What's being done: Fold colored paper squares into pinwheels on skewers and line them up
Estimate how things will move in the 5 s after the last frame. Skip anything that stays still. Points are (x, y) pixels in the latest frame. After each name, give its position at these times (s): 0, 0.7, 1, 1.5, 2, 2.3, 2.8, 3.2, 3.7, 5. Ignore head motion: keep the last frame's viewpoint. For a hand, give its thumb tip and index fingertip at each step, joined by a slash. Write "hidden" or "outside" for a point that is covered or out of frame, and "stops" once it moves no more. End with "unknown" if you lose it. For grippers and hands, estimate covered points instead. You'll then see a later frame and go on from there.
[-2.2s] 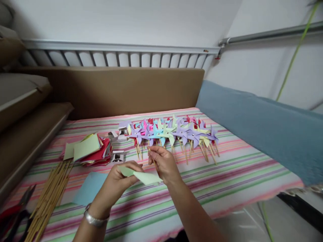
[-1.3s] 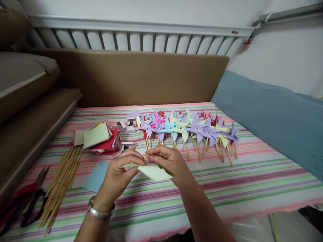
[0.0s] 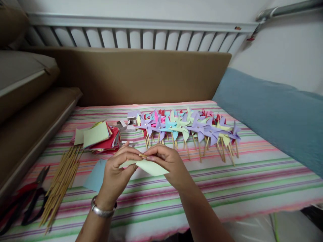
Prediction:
pale green paper pinwheel: (144, 167) (144, 166) (144, 166) (144, 166) (143, 165) (143, 164) (143, 164) (126, 155) (112, 147) (124, 157)
wooden skewer: (145, 157) (146, 157) (145, 157) (145, 157) (144, 156) (144, 156) (144, 156) (150, 153) (142, 149) (148, 139)
left hand: (142, 161)/(143, 160) (142, 162)/(144, 161) (143, 161)/(143, 161) (141, 161)/(143, 161) (141, 161)/(143, 161) (141, 161)/(143, 161) (140, 161)/(142, 161) (126, 154)/(123, 154) (115, 147)/(111, 140) (126, 157)/(125, 158)
right hand: (146, 156)/(143, 157) (146, 157)/(144, 156) (146, 156)/(144, 157) (146, 156)/(144, 157) (145, 156)/(143, 157) (145, 156)/(143, 157) (146, 157)/(143, 157) (156, 154)/(154, 152) (153, 157)/(152, 150) (163, 141)/(163, 139)

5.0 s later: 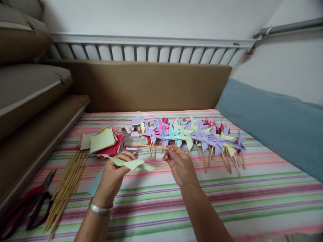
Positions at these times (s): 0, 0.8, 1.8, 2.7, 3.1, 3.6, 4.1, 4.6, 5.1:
pale green paper pinwheel: (131, 164) (124, 161) (150, 177) (144, 171) (143, 172) stops
wooden skewer: (153, 147) (149, 154) (150, 162) (147, 163) stops
left hand: (133, 163)/(132, 164) (127, 162)/(124, 160) (148, 174)/(149, 175) (142, 168)/(144, 167) (141, 167)/(143, 167) (141, 168)/(143, 167) (141, 167)/(142, 168) stops
right hand: (168, 149)/(168, 147) (164, 152)/(163, 152) (152, 163)/(151, 164) (147, 163)/(146, 163) (147, 163)/(146, 163) (146, 164)/(146, 164) (146, 164)/(145, 164) (146, 164)/(145, 164) (146, 163)/(143, 162)

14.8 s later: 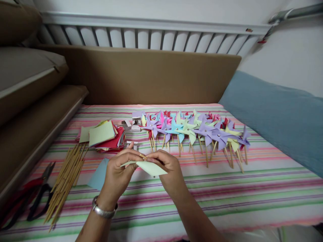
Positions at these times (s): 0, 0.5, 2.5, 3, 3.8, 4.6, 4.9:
pale green paper pinwheel: (144, 167) (144, 165) (141, 162) (130, 152) (156, 128) (149, 131) (145, 133)
wooden skewer: (146, 159) (145, 157) (142, 154) (145, 158) (157, 145) (151, 146) (149, 148)
left hand: (142, 161)/(145, 162) (142, 160)/(142, 161) (136, 159)/(134, 157) (132, 151)/(124, 139) (124, 147)/(116, 136) (122, 147)/(116, 137) (119, 147)/(115, 138)
right hand: (148, 158)/(144, 160) (148, 160)/(143, 158) (148, 161)/(140, 158) (148, 165)/(146, 167) (158, 148)/(157, 150) (149, 151)/(150, 154) (148, 154)/(150, 157)

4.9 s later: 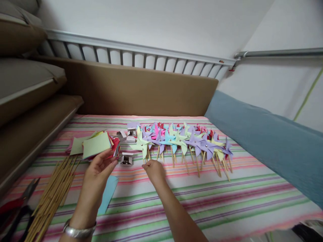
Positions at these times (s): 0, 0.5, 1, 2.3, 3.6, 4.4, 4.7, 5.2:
pale green paper pinwheel: (141, 144) (142, 145) (138, 151) (135, 142) stops
wooden skewer: (144, 159) (146, 161) (143, 165) hidden (139, 164) hidden hidden hidden
light blue paper square: (107, 193) (107, 193) (107, 193) (107, 193) (105, 188) (126, 156) stops
left hand: (118, 159)/(113, 150) (118, 159)/(114, 150) (119, 159)/(116, 151) (45, 162)/(36, 157) (65, 160)/(64, 156) (118, 158)/(123, 150) (117, 160)/(121, 151) (113, 161)/(117, 154)
right hand: (143, 165)/(145, 168) (145, 165)/(146, 168) (144, 171)/(145, 174) (121, 158)/(116, 160) (112, 187)/(106, 190) (141, 166)/(134, 167) (140, 167)/(135, 164) (138, 161)/(138, 154)

